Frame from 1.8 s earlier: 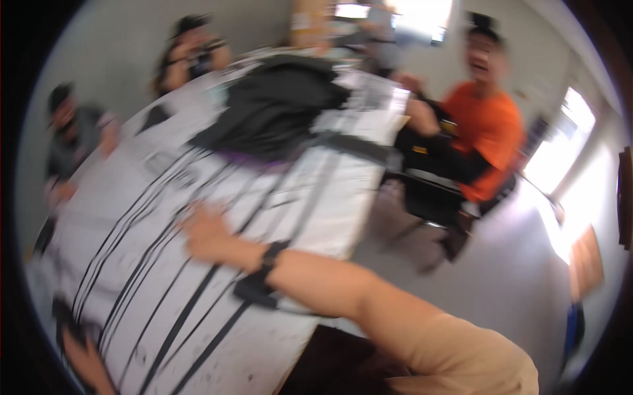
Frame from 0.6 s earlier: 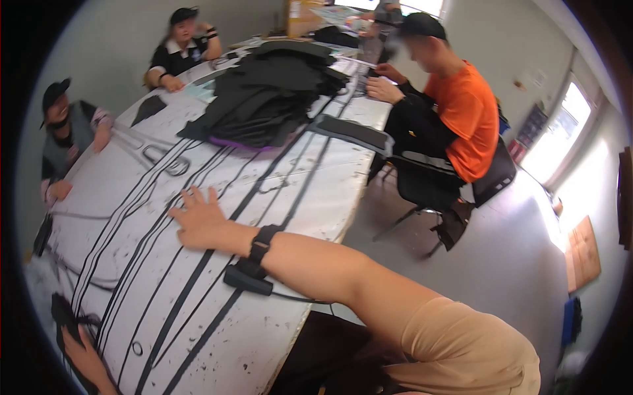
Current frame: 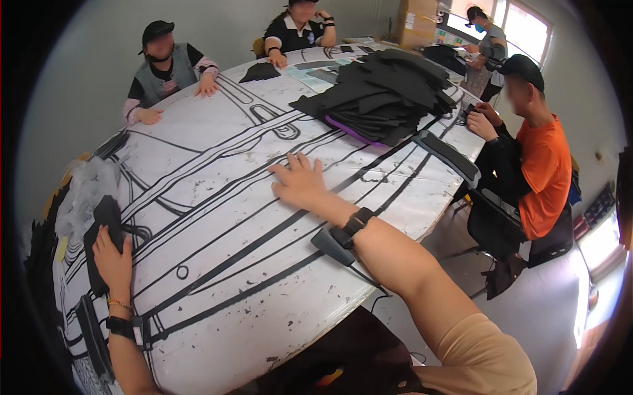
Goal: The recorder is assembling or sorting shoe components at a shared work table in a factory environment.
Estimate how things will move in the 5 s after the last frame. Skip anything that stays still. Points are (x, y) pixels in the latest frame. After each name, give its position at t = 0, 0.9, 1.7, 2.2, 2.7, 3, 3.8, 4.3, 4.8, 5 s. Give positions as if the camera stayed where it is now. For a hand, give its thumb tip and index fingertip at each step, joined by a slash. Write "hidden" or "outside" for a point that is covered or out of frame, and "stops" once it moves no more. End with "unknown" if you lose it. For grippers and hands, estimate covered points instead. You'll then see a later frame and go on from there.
gray felt piece: hidden hidden hidden hidden (321, 73) (300, 77) (246, 89) (254, 91) (227, 83) (223, 94)
teal and white printed sheet: (316, 73) (316, 73) (316, 73) (316, 73) (316, 73) (316, 73) (269, 85) (272, 81) (246, 100) (246, 100)
left hand: (123, 240)/(104, 226) (201, 161)/(191, 144) (295, 93)/(292, 102) (290, 102)/(294, 105) (291, 102)/(294, 105) (288, 97)/(292, 105) (263, 95)/(248, 102) (256, 113)/(247, 104) (242, 90)/(237, 94) (228, 94)/(219, 93)
right hand: (277, 187)/(273, 169) (267, 184)/(267, 172) (267, 202)/(267, 183) (268, 202)/(268, 189) (271, 201)/(273, 192) (272, 201)/(274, 192) (274, 202)/(272, 190) (270, 201)/(264, 181) stops

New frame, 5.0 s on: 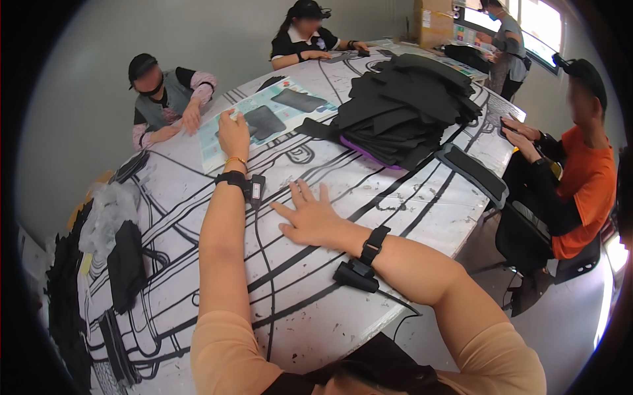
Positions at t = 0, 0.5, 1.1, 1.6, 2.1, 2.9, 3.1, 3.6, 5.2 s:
gray felt piece: (234, 116) (237, 128) (209, 174) (208, 327) (190, 317) (190, 316) (191, 320) (249, 346) (258, 339)
left hand: (240, 115)/(231, 114) (226, 128)/(221, 124) (181, 166)/(181, 161) (180, 340)/(179, 327) (170, 334)/(164, 317) (166, 332)/(157, 314) (152, 330)/(152, 317) (169, 337)/(165, 327) (178, 383)/(167, 368)
right hand: (283, 228)/(276, 204) (284, 227)/(276, 203) (288, 223)/(279, 200) (295, 209)/(287, 191) (237, 314)/(222, 308) (237, 320)/(218, 314) (237, 323)/(219, 315) (293, 359)/(278, 354) unknown

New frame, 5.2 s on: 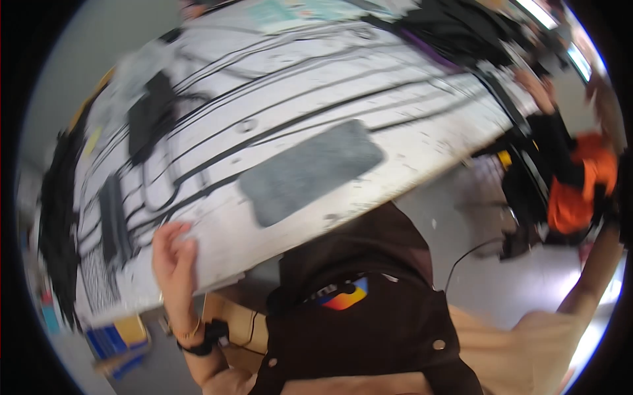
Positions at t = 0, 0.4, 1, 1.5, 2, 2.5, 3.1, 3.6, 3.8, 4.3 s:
black foam pad: hidden hidden (149, 107) (151, 109) (152, 108) (153, 108) (149, 103) (226, 77) (314, 168) (315, 197)
left hand: (190, 243)/(178, 224) (156, 159)/(147, 142) (177, 98)/(165, 93) (158, 95)/(154, 90) (156, 95)/(151, 90) (158, 95)/(154, 90) (135, 82)/(127, 77) (153, 122)/(154, 92) (252, 235)/(282, 213) (246, 246)/(228, 207)

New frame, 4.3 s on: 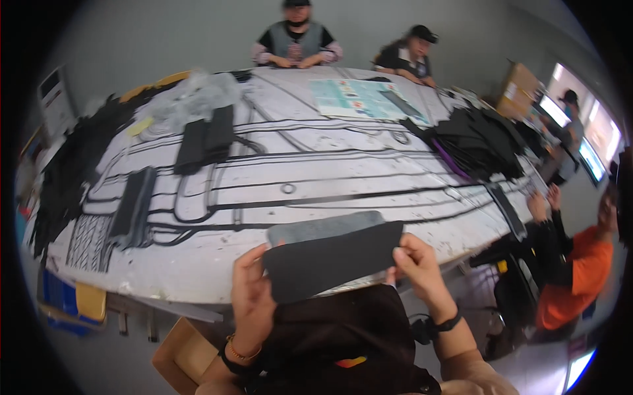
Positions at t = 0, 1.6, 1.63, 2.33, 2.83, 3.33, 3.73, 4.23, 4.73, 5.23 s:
black foam pad: (334, 261) (329, 228) (329, 228) (328, 238) stops
left hand: (267, 279)/(264, 243) (287, 256)/(270, 229) (286, 257)/(275, 235) (291, 258)/(290, 251) (292, 260)/(291, 251) (293, 259)/(294, 250) (290, 259)/(292, 250) (288, 257)/(291, 251) (291, 262)/(294, 252) (281, 264)/(281, 258)
right hand: (393, 251)/(392, 252) (394, 223)/(396, 235) (393, 222)/(395, 235) (390, 230)/(399, 241) (391, 229)/(400, 243) (390, 230)/(397, 239) (386, 231)/(395, 240) (384, 233)/(393, 244) (387, 232)/(396, 244) (375, 242)/(379, 246)

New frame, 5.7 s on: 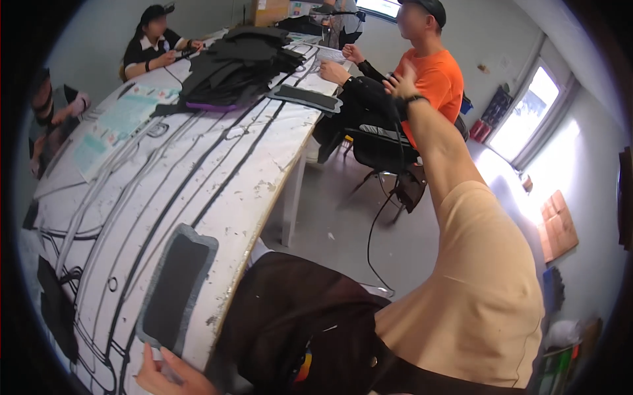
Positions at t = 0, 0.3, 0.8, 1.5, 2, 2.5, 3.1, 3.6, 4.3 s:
gray felt piece: (178, 288) (178, 288) (178, 288) (178, 288) (178, 288) (178, 288) (178, 288) (178, 288) (201, 345)
black foam pad: (178, 288) (178, 288) (178, 288) (178, 288) (178, 288) (178, 288) (178, 288) (178, 288) (201, 346)
left hand: (167, 350)/(152, 351) (200, 389)/(210, 392) (216, 359)/(225, 385) (232, 383)/outside (223, 362)/outside (184, 372)/outside (212, 312)/(158, 296) (232, 320)/(171, 302) (209, 385)/(203, 370)
right hand: (394, 58)/(386, 66) (411, 79)/(412, 96) (422, 58)/(418, 74) (530, 29)/(508, 29) (395, 65)/(391, 84) (350, 19)/(328, 9) (192, 302)/(161, 278) (202, 259)/(182, 245) (205, 303)/(187, 302)

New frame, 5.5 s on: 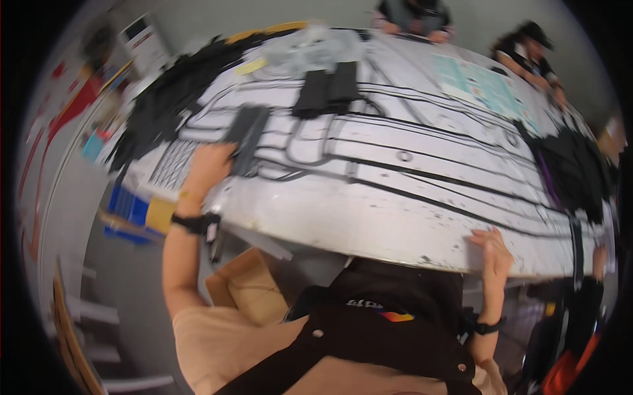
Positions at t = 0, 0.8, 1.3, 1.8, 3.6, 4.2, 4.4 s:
teal and white printed sheet: (480, 89) (480, 89) (484, 89) (492, 85) (591, 150) (599, 152) (599, 152)
left hand: (227, 158)/(235, 146) (415, 137)/(421, 120) (453, 93)/(430, 84) (461, 77)/(460, 68) (584, 139)/(575, 142) (576, 250)/(583, 245) (582, 248)/(589, 244)
right hand: (490, 240)/(475, 240) (519, 151)/(503, 148) (505, 150)/(491, 151) (502, 147)/(488, 151) (486, 144)/(477, 149) (483, 153)/(471, 158) (483, 153)/(470, 158)

